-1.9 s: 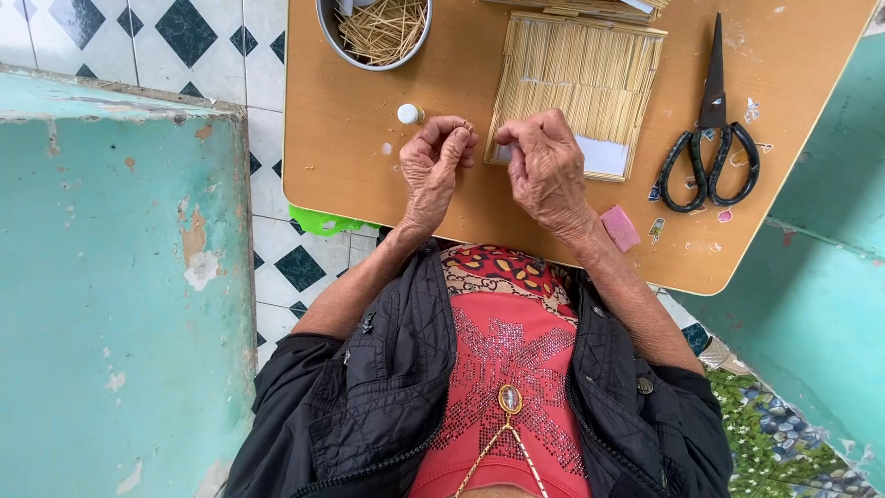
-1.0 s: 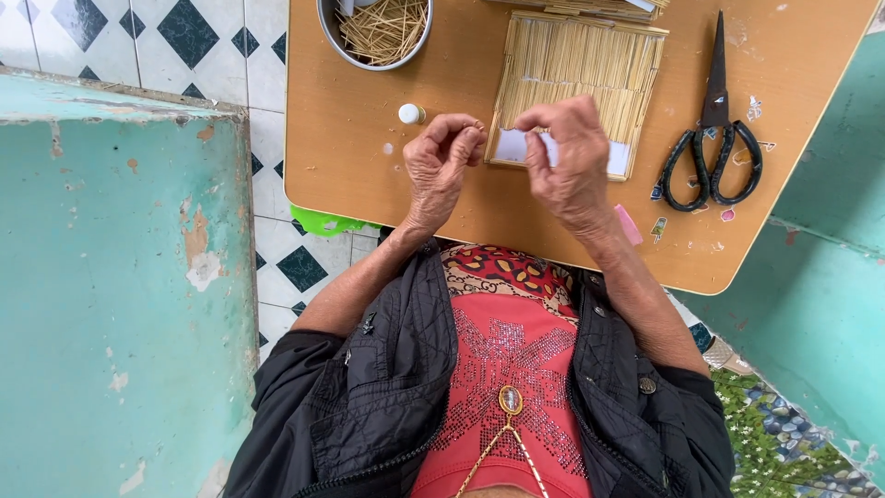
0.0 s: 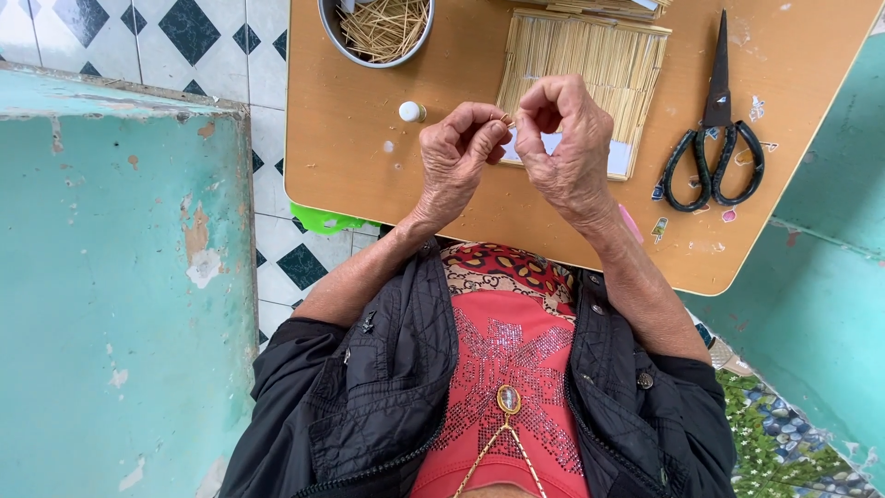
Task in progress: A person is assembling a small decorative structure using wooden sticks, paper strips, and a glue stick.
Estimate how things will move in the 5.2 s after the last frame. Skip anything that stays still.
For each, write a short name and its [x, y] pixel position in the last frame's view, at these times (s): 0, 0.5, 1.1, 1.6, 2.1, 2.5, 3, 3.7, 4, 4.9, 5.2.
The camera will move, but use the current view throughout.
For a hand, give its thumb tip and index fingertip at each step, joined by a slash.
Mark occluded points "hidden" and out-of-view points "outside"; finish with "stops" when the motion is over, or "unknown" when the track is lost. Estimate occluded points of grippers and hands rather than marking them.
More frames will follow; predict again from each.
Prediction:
thin wooden stick: [514, 120] [536, 101] [517, 113] [500, 123] [497, 126] hidden hidden hidden hidden hidden hidden
left hand: [503, 121]/[504, 122] [476, 124]/[482, 126] [475, 125]/[481, 127] [476, 125]/[480, 127] [475, 126]/[481, 128] [472, 125]/[478, 127] [474, 121]/[479, 123] [474, 123]/[480, 125] [474, 122]/[480, 124] [471, 122]/[477, 124] [484, 125]/[486, 125]
right hand: [524, 114]/[530, 112] [553, 95]/[552, 90] [531, 105]/[524, 97] [516, 120]/[509, 110] [510, 126]/[506, 114] [523, 106]/[518, 108] [519, 136]/[506, 131] [519, 133]/[503, 133] [517, 137]/[497, 135] [515, 141]/[499, 136] [534, 119]/[520, 118]

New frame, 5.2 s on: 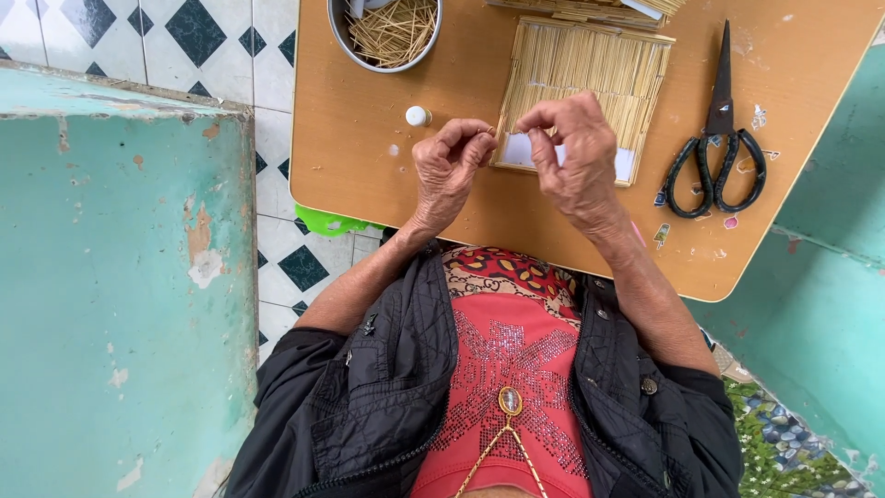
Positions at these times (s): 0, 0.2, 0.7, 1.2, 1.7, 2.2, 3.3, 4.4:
thin wooden stick: hidden [516, 127] [529, 128] [531, 129] [538, 127] [541, 129] [550, 138] [584, 111]
left hand: [490, 131]/[492, 132] [512, 131]/[516, 127] [519, 131]/[524, 131] [529, 134]/[530, 134] [536, 133]/[539, 132] [536, 137]/[539, 136] [541, 143]/[545, 144] [491, 138]/[497, 138]
right hand: [540, 126]/[526, 125] [521, 125]/[529, 122] [535, 113]/[546, 108] [535, 109]/[550, 103] [543, 108]/[556, 98] [551, 112]/[555, 107] [560, 117]/[557, 104] [605, 89]/[603, 74]

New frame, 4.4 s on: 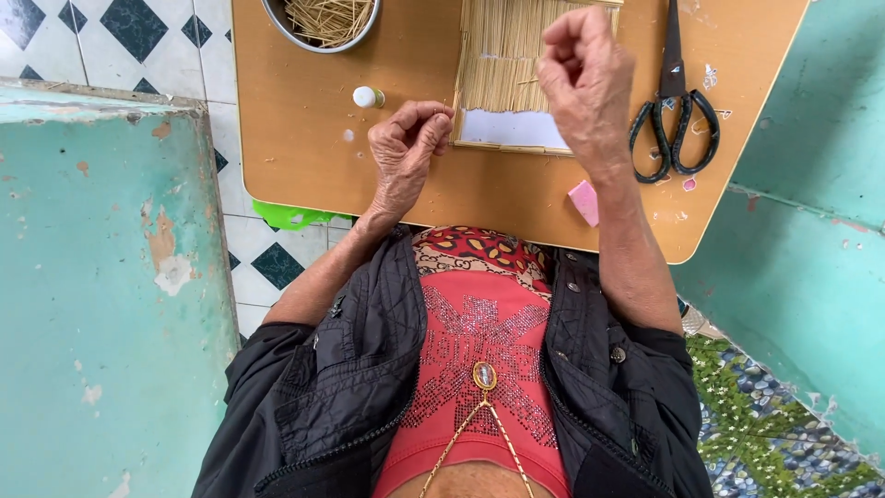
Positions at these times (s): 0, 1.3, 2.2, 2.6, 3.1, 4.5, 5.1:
right hand: [552, 56]/[548, 40] [472, 108]/[472, 104] [485, 123]/[468, 116] [494, 117]/[476, 112] [487, 124]/[464, 115] [488, 118]/[469, 112] [503, 111]/[494, 103]

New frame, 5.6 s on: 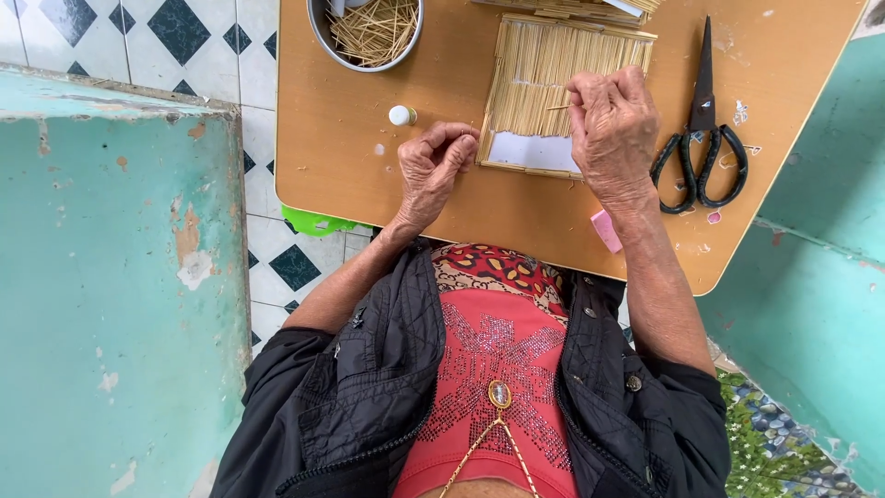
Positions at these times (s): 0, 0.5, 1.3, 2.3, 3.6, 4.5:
thin wooden stick: [559, 108] [559, 108] [556, 102] [520, 122] [491, 153] [517, 164]
left hand: [470, 136]/[475, 137] [471, 137]/[476, 138] [471, 136]/[476, 138] [471, 139]/[474, 140] [500, 160]/[510, 157] [500, 169]/[509, 175]
right hand: [577, 94]/[574, 86] [579, 99]/[566, 95] [564, 97]/[562, 95] [529, 108]/[521, 110] [489, 151]/[495, 145] [508, 154]/[509, 157]

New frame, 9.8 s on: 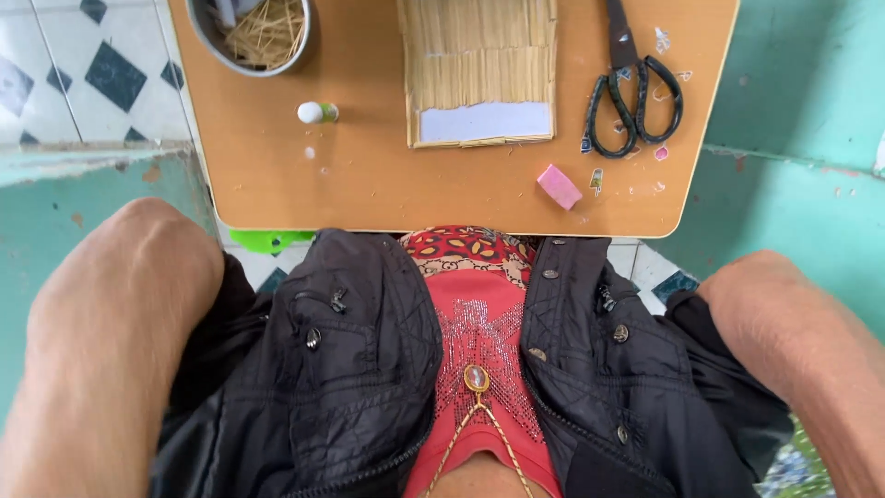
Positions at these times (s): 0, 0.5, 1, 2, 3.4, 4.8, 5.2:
white and green glue stick: [318, 112] [318, 112] [318, 112] [318, 112] [375, 74] [429, 117] [419, 122]

